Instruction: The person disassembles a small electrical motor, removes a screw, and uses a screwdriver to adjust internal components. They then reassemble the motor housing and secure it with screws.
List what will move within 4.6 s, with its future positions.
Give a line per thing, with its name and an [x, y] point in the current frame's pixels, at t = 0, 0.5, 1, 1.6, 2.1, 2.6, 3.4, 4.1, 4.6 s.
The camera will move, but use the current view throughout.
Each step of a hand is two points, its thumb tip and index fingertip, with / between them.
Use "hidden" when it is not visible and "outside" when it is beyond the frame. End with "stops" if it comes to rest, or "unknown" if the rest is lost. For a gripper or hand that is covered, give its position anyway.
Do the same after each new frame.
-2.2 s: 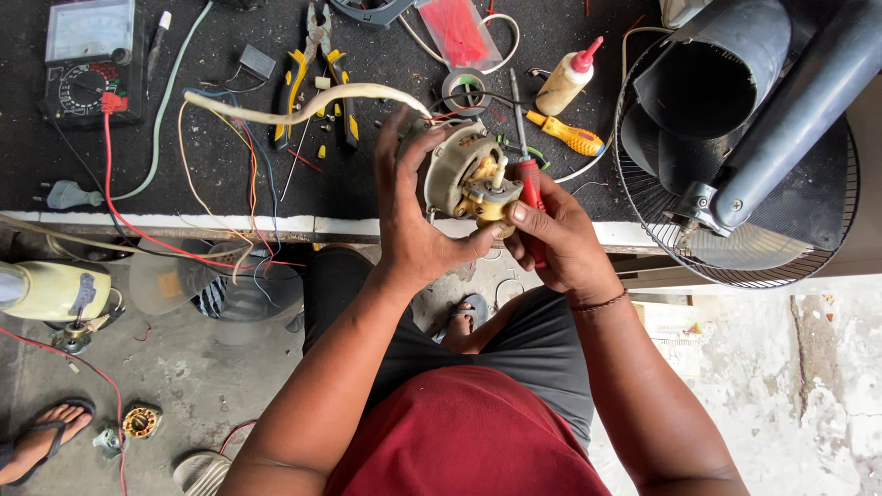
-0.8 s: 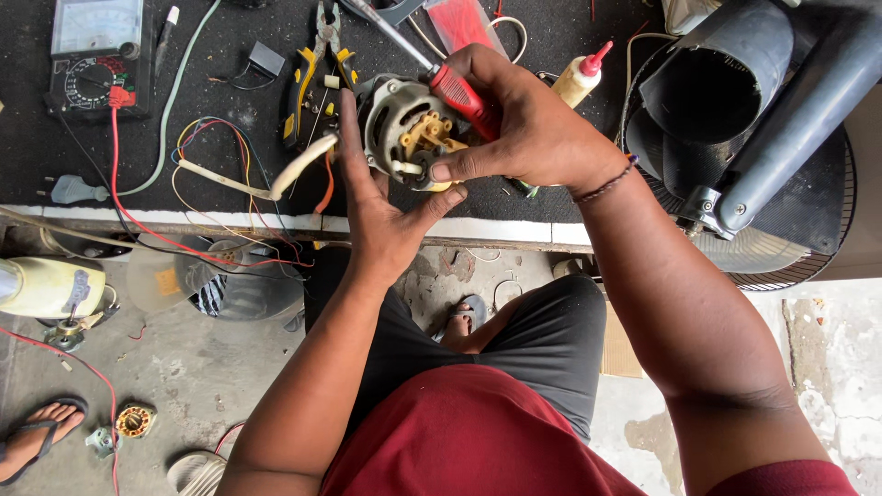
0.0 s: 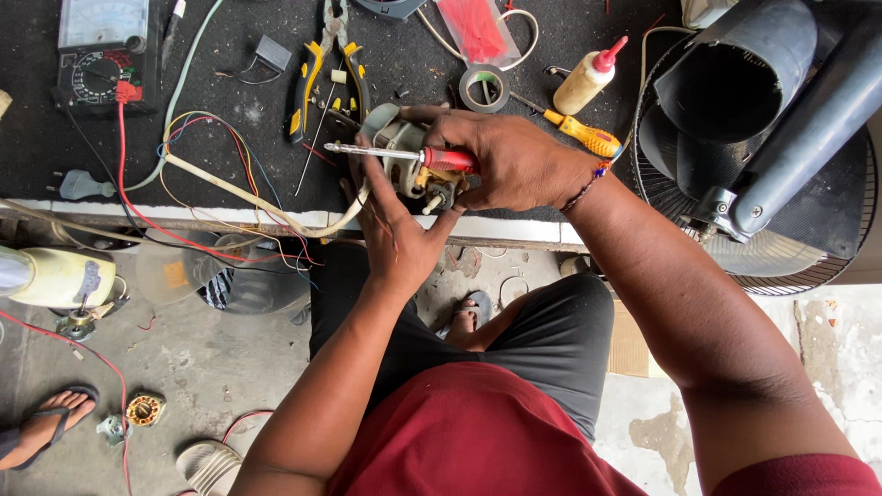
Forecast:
fan motor with yellow gearbox: [409, 163] [424, 165] [435, 170] [427, 180] [438, 168] [449, 170] stops
red-handled screwdriver: [427, 158] [454, 171] [538, 125] [476, 135] [554, 122] [515, 132] [522, 174] [509, 212] [515, 205]
small metal screw: hidden hidden hidden hidden hidden [483, 163] [444, 139] stops
left hand: [470, 198]/[360, 136] [460, 326]/[445, 227] [458, 206]/[455, 132] [443, 213]/[426, 156] [447, 190]/[439, 134] [473, 178]/[484, 142] [456, 146]/[458, 137] stops
right hand: [452, 206]/[422, 151] [483, 218]/[461, 178] [515, 148]/[531, 148] [480, 170]/[490, 163] [515, 161]/[525, 157] [479, 176]/[491, 162] [518, 210]/[513, 182] [512, 241]/[511, 209] [513, 231]/[520, 194]

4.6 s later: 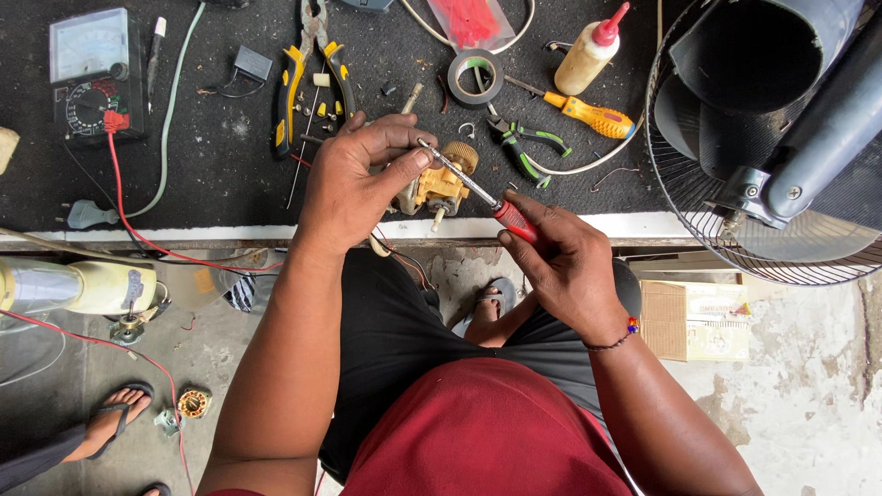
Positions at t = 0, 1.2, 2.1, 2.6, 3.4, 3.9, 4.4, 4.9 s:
red-handled screwdriver: [503, 209] [519, 214] [518, 208] [526, 200] [532, 188] stops
left hand: [427, 151]/[433, 142] [445, 195]/[438, 140] [445, 193]/[441, 160] [437, 185]/[437, 132] stops
right hand: [502, 237]/[507, 197] [528, 242]/[528, 206] [553, 246]/[551, 199] [570, 239]/[589, 200] [590, 206]/[603, 193] [591, 205]/[607, 184] [582, 215]/[610, 189] [580, 213]/[609, 197]

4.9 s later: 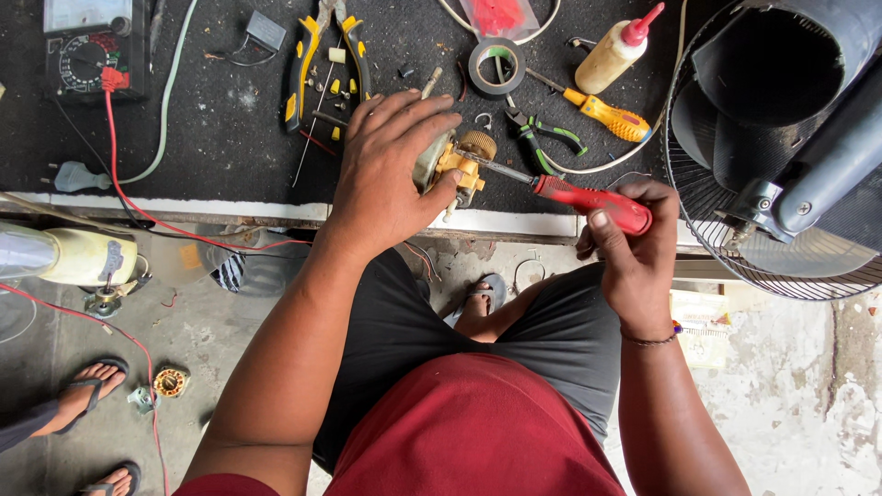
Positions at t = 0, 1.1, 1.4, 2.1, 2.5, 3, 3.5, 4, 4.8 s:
left hand: [455, 172]/[459, 120] [439, 182]/[457, 119] stops
right hand: [599, 214]/[628, 199] [608, 206]/[613, 213] [616, 199]/[607, 222] [611, 200]/[603, 225] [576, 226]/[590, 201] [573, 231]/[601, 193] [554, 224]/[565, 186] [559, 210]/[566, 181] [548, 215]/[554, 183]

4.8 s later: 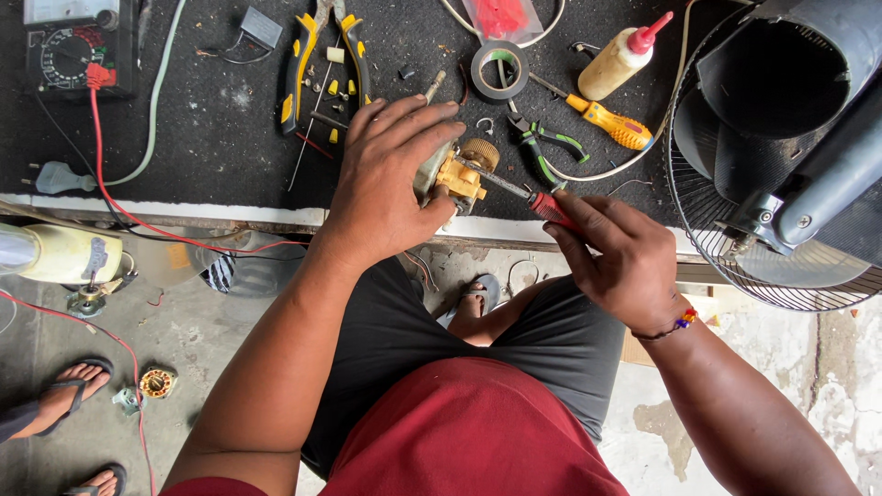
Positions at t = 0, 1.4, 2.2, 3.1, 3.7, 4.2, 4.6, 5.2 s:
fan motor with yellow gearbox: [444, 169] [418, 185] [406, 178] [417, 174] [331, 64] [353, 133] [418, 158] [449, 167]
red-handled screwdriver: [540, 203] [578, 206] [424, 76] [650, 188] [630, 198] [456, 134] [586, 159] [603, 176]
left hand: [438, 192]/[462, 130] [443, 223]/[426, 168] [437, 217]/[390, 156] [436, 211]/[375, 135] [345, 119]/outside [370, 172]/[265, 79] [438, 195]/[371, 111] [459, 198]/[427, 99]
right hand: [551, 226]/[558, 194] [562, 237]/[566, 207] [417, 111]/[428, 88] [605, 196]/[608, 182] [588, 198]/[589, 194] [452, 159]/[470, 163] [542, 166]/[577, 200] [556, 196]/[558, 189]

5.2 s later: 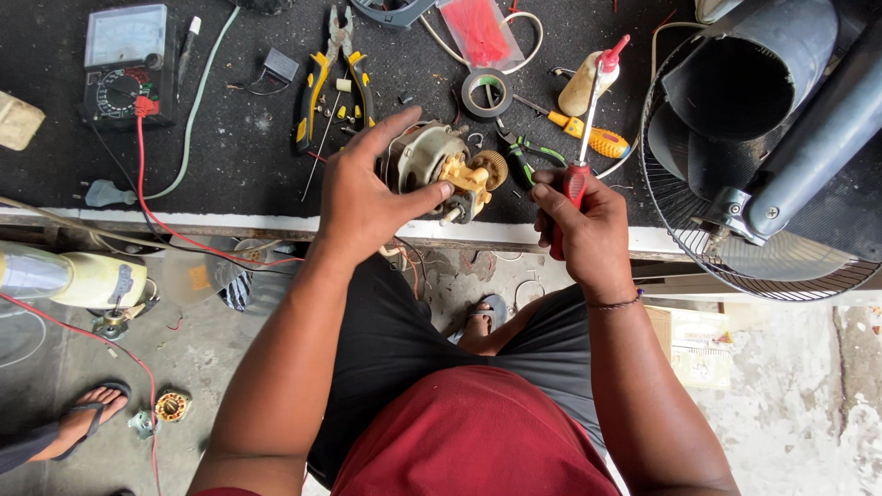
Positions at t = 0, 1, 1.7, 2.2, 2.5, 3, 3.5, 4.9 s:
fan motor with yellow gearbox: [438, 165] [457, 160] [470, 150] [465, 154] [467, 151] [469, 154] [470, 156] [473, 149]
red-handled screwdriver: [577, 172] [571, 140] [590, 133] [502, 78] [472, 77] [453, 99] [453, 99] [496, 65]
left hand: [448, 193]/[417, 108] [459, 122]/[457, 75] [476, 206]/[466, 96] [472, 195]/[466, 115] [464, 197]/[465, 100] [448, 163]/[448, 104] [448, 163]/[449, 111] [451, 143]/[460, 128]
right hand: [537, 192]/[539, 187] [517, 156]/[519, 155] [541, 144]/[538, 143] [468, 133]/[470, 117] [455, 124]/[459, 120] [458, 139]/[484, 137] [460, 137]/[482, 135] [485, 121]/[491, 95]

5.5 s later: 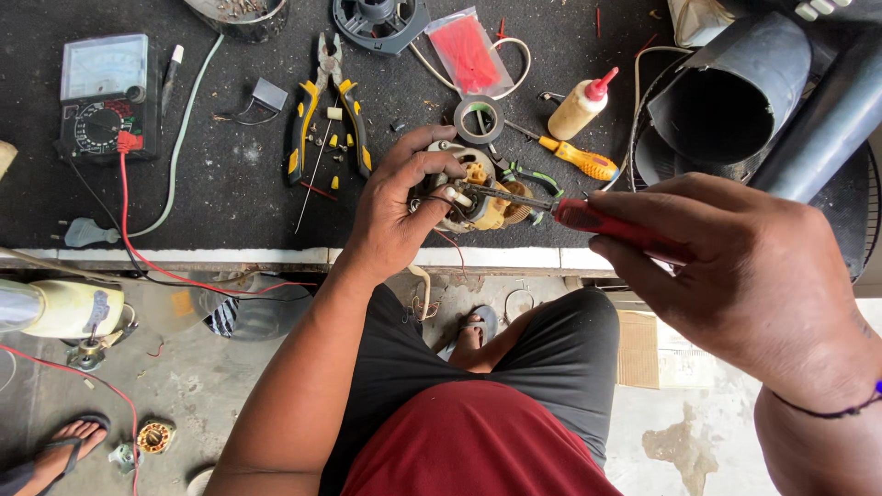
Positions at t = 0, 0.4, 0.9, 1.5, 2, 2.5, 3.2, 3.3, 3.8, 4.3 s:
red-handled screwdriver: [568, 212] [555, 214] [550, 214] [550, 214] [582, 171] [577, 205] [585, 202] [575, 209] [575, 200] [569, 202]
right hand: [593, 236]/[577, 205] [592, 239]/[569, 207] [589, 241]/[558, 208] [589, 237]/[557, 206] [610, 195]/[684, 96] [616, 254]/[759, 135] [647, 275]/[792, 138] [616, 267]/[735, 181] [630, 245]/[761, 171] [618, 244]/[736, 179]

